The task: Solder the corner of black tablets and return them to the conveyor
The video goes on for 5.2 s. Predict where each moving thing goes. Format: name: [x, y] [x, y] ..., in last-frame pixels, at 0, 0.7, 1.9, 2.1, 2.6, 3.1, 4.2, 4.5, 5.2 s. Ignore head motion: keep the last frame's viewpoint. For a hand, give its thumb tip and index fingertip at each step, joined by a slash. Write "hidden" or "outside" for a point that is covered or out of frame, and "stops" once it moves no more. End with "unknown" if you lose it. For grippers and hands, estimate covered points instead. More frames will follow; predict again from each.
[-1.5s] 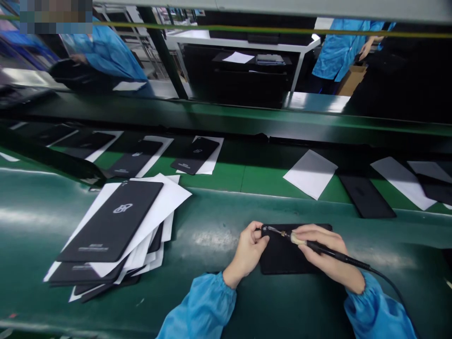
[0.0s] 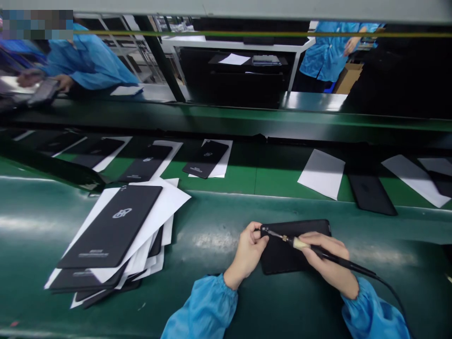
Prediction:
soldering iron: [319, 250] [314, 264] [338, 169] [364, 189] [367, 186] [256, 174] [271, 187] hidden hidden
black tablet: [296, 247] [297, 245] [336, 175] [334, 187] stops
black tablet: [206, 158] [206, 158] [206, 158] [206, 158] [206, 158] [206, 158] [223, 180] [233, 196] [281, 268]
left hand: [273, 237]/[265, 232] [273, 236]/[265, 231] [270, 230]/[265, 224] [269, 230]/[266, 226] [271, 233]/[268, 229] [268, 238]/[270, 234] [251, 175]/[247, 178] [239, 192]/[229, 182] [261, 235]/[255, 231]
right hand: [302, 246]/[300, 244] [299, 253]/[294, 253] [333, 167]/[327, 164] [350, 189]/[351, 184] [360, 184]/[356, 180] [253, 178]/[246, 176] [259, 192]/[256, 180] unknown

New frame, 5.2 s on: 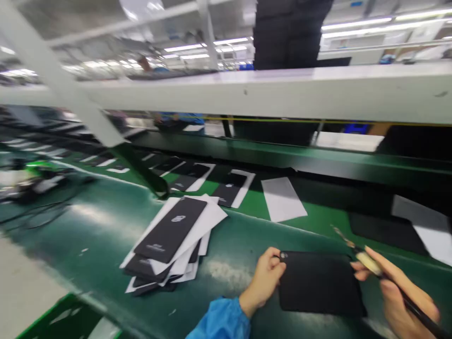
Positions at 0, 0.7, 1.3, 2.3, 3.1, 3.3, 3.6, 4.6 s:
soldering iron: hidden [340, 297] [336, 294] [333, 276] [332, 281] [340, 292] [335, 298] [346, 288]
black tablet: [319, 283] [310, 265] [309, 266] [308, 268] [309, 268] [310, 266] stops

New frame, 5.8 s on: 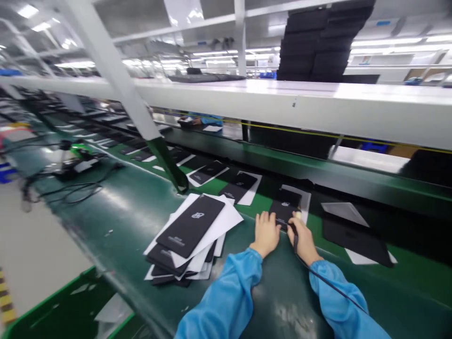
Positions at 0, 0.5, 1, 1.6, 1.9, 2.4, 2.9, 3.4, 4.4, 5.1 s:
soldering iron: [296, 231] [307, 234] [376, 258] [432, 318] [396, 304] [368, 319] [363, 316] [367, 310] [367, 305] [360, 315]
black tablet: [285, 207] [293, 212] [329, 244] [348, 279] [343, 283] [341, 285] [340, 285] [341, 288] stops
right hand: [290, 225]/[288, 223] [299, 233]/[300, 218] [355, 245]/[360, 231] [419, 306]/[401, 280] [380, 291]/[370, 281] [346, 307]/[341, 300] [343, 304]/[335, 297] [347, 301]/[339, 294] [345, 295]/[340, 289] [340, 302]/[333, 292]

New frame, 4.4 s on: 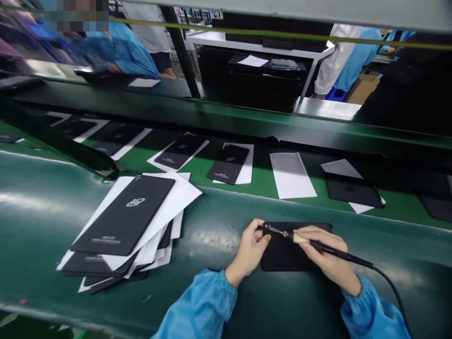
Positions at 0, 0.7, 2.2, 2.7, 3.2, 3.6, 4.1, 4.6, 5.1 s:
soldering iron: [319, 246] [313, 255] [303, 273] [327, 255] [322, 240] [323, 240] [356, 187] [272, 177] [271, 176]
black tablet: [297, 247] [297, 245] [300, 244] [302, 244] [303, 247] [303, 249] [334, 196] [359, 192] [359, 192]
black tablet: [228, 164] [228, 164] [228, 164] [228, 164] [228, 164] [228, 164] [228, 164] [261, 168] [270, 166]
left hand: [275, 235]/[268, 230] [274, 236]/[267, 229] [274, 233]/[266, 229] [275, 233]/[267, 229] [274, 236]/[265, 229] [275, 236]/[266, 230] [280, 241]/[277, 231] [281, 243]/[277, 235] [277, 239]/[273, 233]
right hand: [302, 243]/[298, 239] [298, 250]/[292, 244] [296, 264]/[287, 258] [314, 250]/[311, 237] [315, 232]/[302, 226] [315, 233]/[304, 227] [349, 180]/[340, 179] [265, 180]/[263, 177] [261, 178]/[267, 172]

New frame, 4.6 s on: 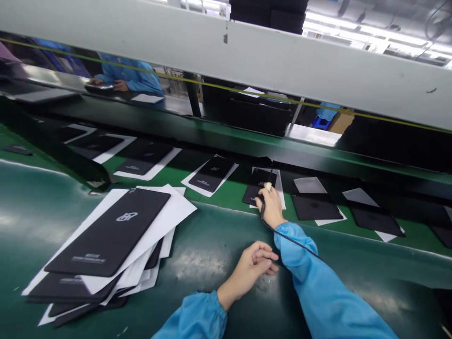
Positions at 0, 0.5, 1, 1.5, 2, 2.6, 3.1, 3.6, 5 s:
soldering iron: [266, 196] [265, 195] [348, 211] [345, 252] [330, 268] [309, 278] [307, 274] [309, 265] [310, 281]
black tablet: [259, 187] [267, 186] [302, 205] [302, 259] [295, 261] stops
left hand: [275, 262]/[271, 254] [271, 257]/[267, 252] [257, 241]/[254, 232] [268, 251]/[263, 240] [269, 253]/[262, 247] stops
right hand: [260, 198]/[258, 195] [256, 196]/[262, 191] [336, 203]/[336, 204] [329, 245]/[326, 230] [317, 259]/[312, 254] [293, 275]/[287, 268] [292, 270]/[286, 265] [294, 261]/[287, 255] [297, 269]/[291, 267]

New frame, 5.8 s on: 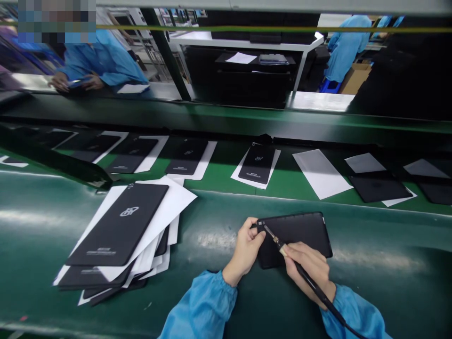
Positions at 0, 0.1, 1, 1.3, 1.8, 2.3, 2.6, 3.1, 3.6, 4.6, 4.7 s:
soldering iron: [298, 266] [296, 268] [331, 182] [305, 169] [265, 171] [308, 168] [354, 173] [333, 219] [344, 227] [313, 248] [311, 249]
black tablet: [294, 240] [294, 240] [315, 197] [322, 180] [333, 180] stops
black tablet: [257, 163] [257, 163] [257, 163] [257, 163] [268, 160] [299, 158] [319, 162] [328, 272] [351, 297] [283, 248] [283, 247]
left hand: [270, 232]/[263, 227] [271, 232]/[263, 227] [273, 234]/[268, 224] [273, 234]/[269, 226] [272, 232]/[267, 225] [272, 231]/[267, 225] [261, 223]/[260, 217] [262, 224]/[259, 217] [265, 226]/[259, 219] [268, 230]/[261, 225] [269, 231]/[262, 225]
right hand: [290, 257]/[282, 252] [288, 258]/[279, 252] [327, 180]/[318, 179] [301, 171]/[294, 164] [254, 175]/[261, 168] [305, 167]/[302, 160] [345, 169]/[342, 167] [320, 214]/[318, 217] [329, 223]/[322, 203] [300, 245]/[296, 241] [298, 247]/[292, 242]

